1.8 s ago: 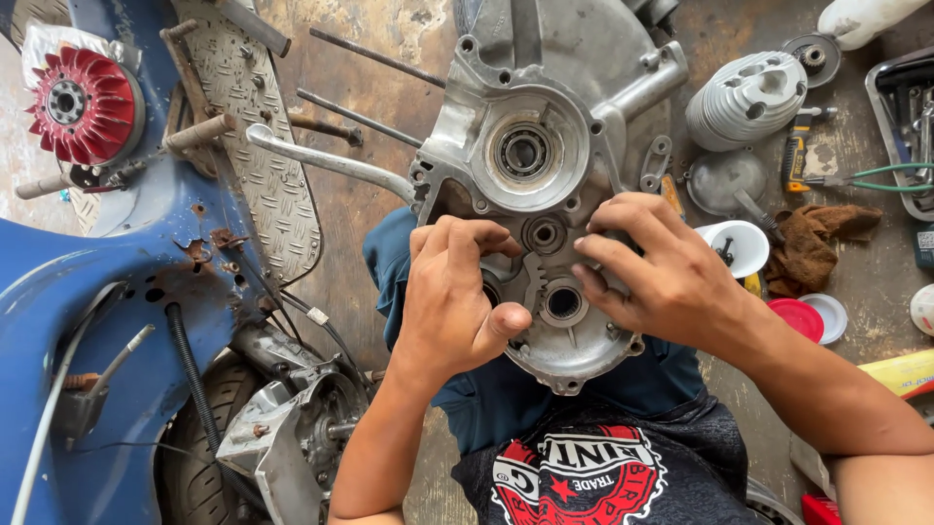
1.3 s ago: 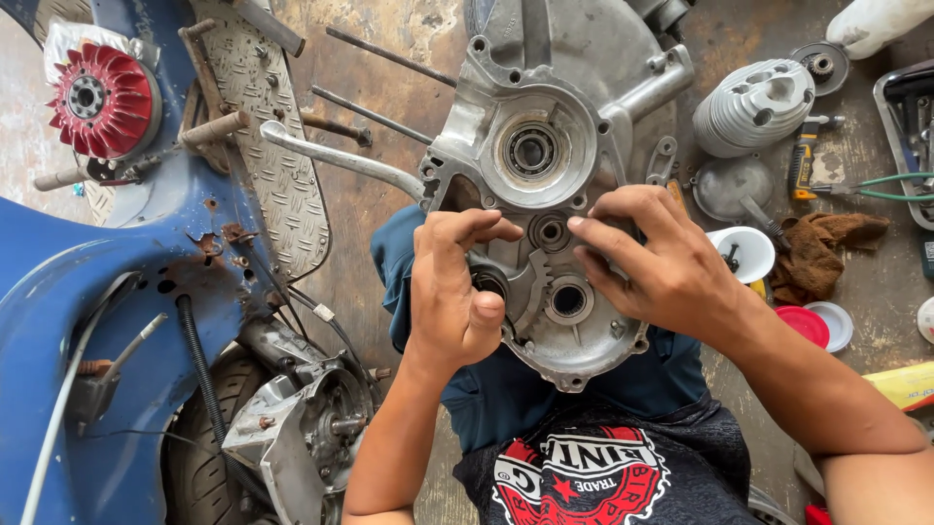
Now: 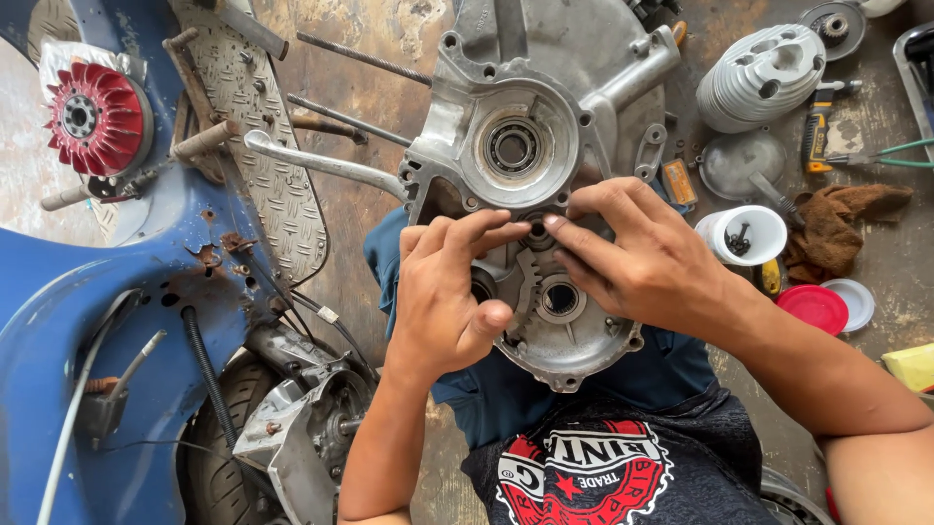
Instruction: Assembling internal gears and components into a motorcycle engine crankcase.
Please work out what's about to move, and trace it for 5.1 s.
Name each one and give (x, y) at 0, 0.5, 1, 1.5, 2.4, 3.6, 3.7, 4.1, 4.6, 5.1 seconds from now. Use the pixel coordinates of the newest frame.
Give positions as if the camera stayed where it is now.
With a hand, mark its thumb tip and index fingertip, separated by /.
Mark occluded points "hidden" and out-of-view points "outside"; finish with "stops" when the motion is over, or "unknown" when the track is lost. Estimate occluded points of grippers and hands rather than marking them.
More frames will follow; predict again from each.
silver engine crankcase half: (537, 178) (548, 174) (554, 177) (550, 177) (541, 184) (545, 191) (548, 191) (561, 151) stops
left hand: (516, 313)/(500, 211) (536, 309)/(513, 210) (560, 305)/(522, 203) (541, 313)/(513, 204) (527, 324)/(508, 217) (481, 310)/(494, 245) (471, 303)/(500, 240) (666, 259)/(640, 184) (921, 204)/(915, 127) (865, 201)/(860, 155)
right hand: (563, 248)/(551, 216) (576, 255)/(560, 221) (584, 262)/(564, 211) (579, 263)/(560, 220) (561, 251)/(553, 224) (596, 231)/(596, 204) (600, 229)/(599, 204) (615, 228)/(619, 207) (697, 259)/(719, 224) (729, 240)/(724, 242)

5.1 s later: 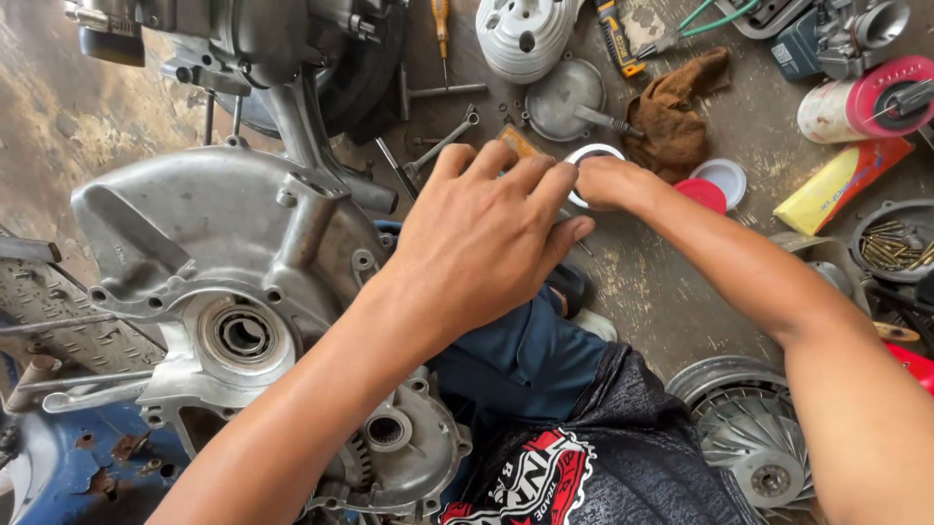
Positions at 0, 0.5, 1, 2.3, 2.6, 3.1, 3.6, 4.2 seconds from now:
silver engine crankcase half: (270, 332) (270, 332) (270, 332) (270, 332) (270, 332) (322, 382) (327, 377) (327, 376)
small dark pinion gear: hidden hidden hidden (381, 433) (359, 430) (353, 441) (357, 436) (355, 432)
left hand: (583, 219)/(559, 173) (610, 230)/(590, 203) (581, 227)/(591, 170) (237, 503)/(203, 495) (270, 479)/(238, 475) (298, 476)/(285, 447) (304, 472)/(293, 438) (306, 470)/(301, 435)
right hand: (589, 184)/(588, 185) (582, 191)/(588, 189) (607, 180)/(591, 179) (429, 450)/(353, 424) (398, 437)/(332, 423) (397, 425)/(341, 411) (411, 416)/(348, 406) (404, 416)/(353, 403)

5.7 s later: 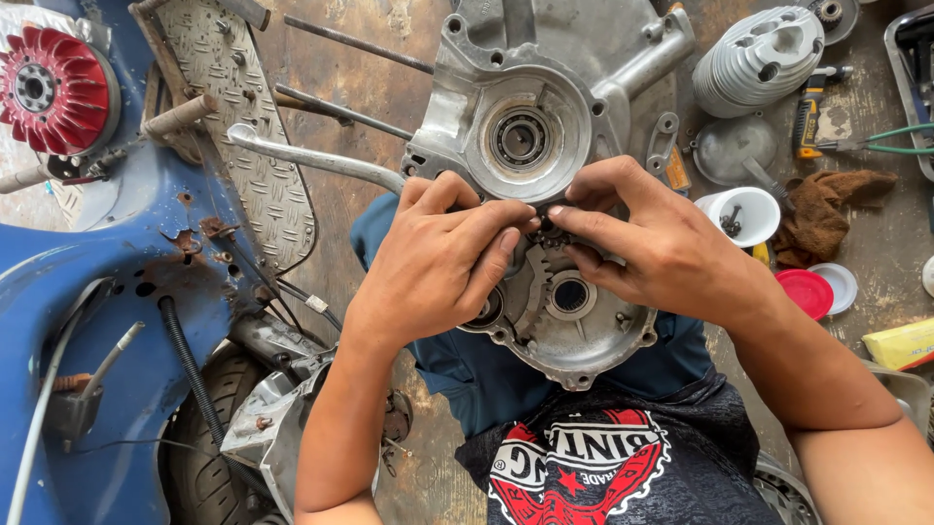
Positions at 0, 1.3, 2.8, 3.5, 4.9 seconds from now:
left hand: (514, 237)/(530, 214) (385, 169)/(356, 123) (406, 169)/(388, 133) (413, 172)/(384, 131) (416, 174)/(391, 129)

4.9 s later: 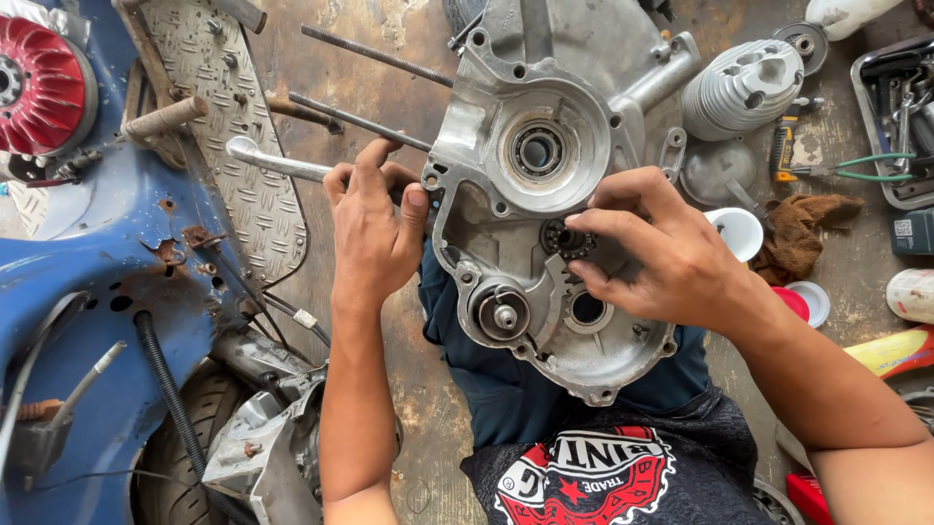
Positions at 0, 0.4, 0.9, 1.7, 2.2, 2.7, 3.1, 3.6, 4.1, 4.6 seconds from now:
small dark pinion gear: (572, 239) (574, 238) (566, 236) (569, 235) (573, 235) (585, 242) (602, 228) (595, 223) (596, 218) (607, 222)
silver kick-start lever: (315, 172) (317, 172) (321, 172) (325, 178) (326, 193) (342, 194) (370, 175) (354, 164) (359, 190) (349, 211)
left hand: (424, 186)/(395, 139) (423, 185)/(396, 140) (424, 187)/(400, 142) (428, 187)/(381, 140) (426, 188)/(382, 145) (419, 195)/(382, 150) (432, 184)/(390, 143) (417, 185)/(382, 139) (440, 184)/(375, 147) (433, 189)/(376, 158)
right hand: (582, 262)/(577, 221) (583, 265)/(582, 219) (580, 258)/(577, 223) (584, 257)/(587, 226) (599, 254)/(591, 228) (607, 263)/(602, 235) (625, 251)/(622, 234) (615, 247)/(613, 239) (616, 244)/(624, 240) (629, 243)/(637, 239)

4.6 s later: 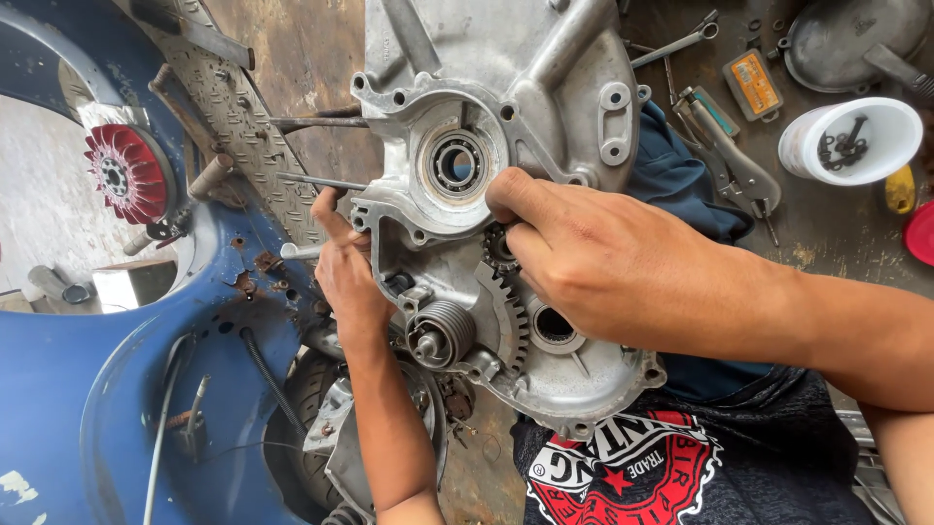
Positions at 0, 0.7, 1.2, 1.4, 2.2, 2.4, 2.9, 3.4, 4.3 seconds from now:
silver engine crankcase half: (493, 204) (511, 198) (509, 194) (507, 194) (515, 181) (517, 183) (507, 183) (499, 185) (449, 200)
silver kick-start lever: (312, 252) (316, 286) (308, 283) (308, 280) (312, 271) (314, 269) (309, 256) (305, 248) (285, 258)
left hand: (383, 211)/(334, 191) (375, 223)/(332, 203) (375, 223)/(324, 203) (372, 229)/(324, 205) (377, 213)/(323, 194) (380, 218)/(327, 198) (379, 219)/(334, 188) (365, 227)/(334, 187) (480, 313)/(480, 254)
right hand: (532, 264)/(540, 259) (544, 270)/(556, 254) (541, 271)/(548, 252) (538, 272)/(541, 248) (541, 257)/(542, 234) (542, 256)/(545, 236) (542, 256)/(540, 237) (543, 254)/(534, 234) (539, 247)/(484, 218)

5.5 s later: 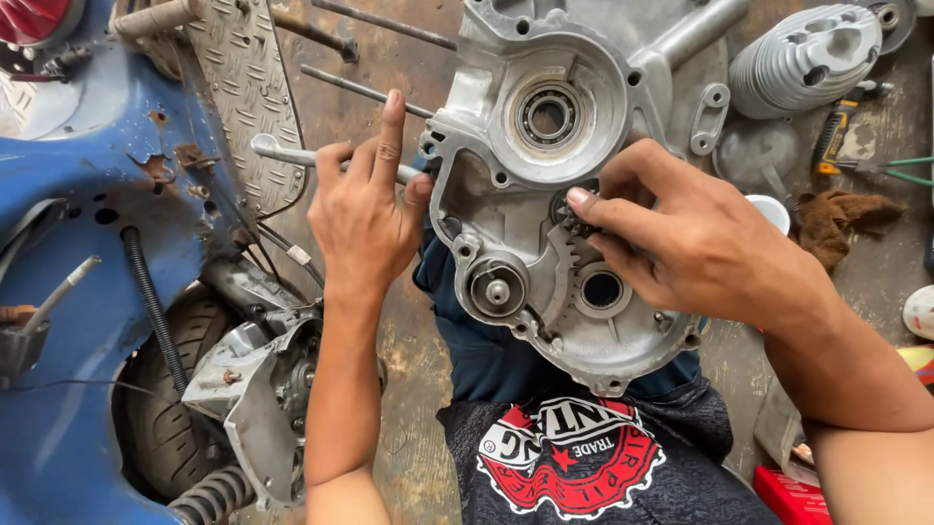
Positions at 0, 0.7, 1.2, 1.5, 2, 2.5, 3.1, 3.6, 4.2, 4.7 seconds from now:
silver engine crankcase half: (566, 168) (570, 171) (570, 173) (571, 174) (571, 172) (569, 174) (579, 166) (588, 160) (584, 151) (582, 159)
small dark pinion gear: (576, 216) (580, 216) (580, 216) (581, 214) (582, 212) (579, 212) (587, 212) (594, 210) (590, 202) (590, 211)
silver kick-start lever: (330, 160) (329, 196) (331, 196) (332, 203) (333, 208) (332, 207) (321, 189) (321, 187) (318, 149) (331, 109)
left hand: (435, 174)/(397, 99) (437, 176)/(397, 109) (439, 178)/(396, 111) (440, 176)/(398, 110) (440, 174)/(395, 109) (438, 172)/(394, 109) (450, 166)/(400, 91) (452, 152)/(405, 77) (453, 130)/(408, 38) (441, 122)/(432, 46)
right hand: (598, 232)/(576, 198) (604, 235)/(580, 202) (602, 231)/(583, 201) (601, 230)/(585, 198) (604, 226)/(585, 195) (600, 230)/(583, 198) (603, 232)/(595, 195) (609, 233)/(608, 195) (600, 223)/(601, 188) (603, 232)/(596, 196)

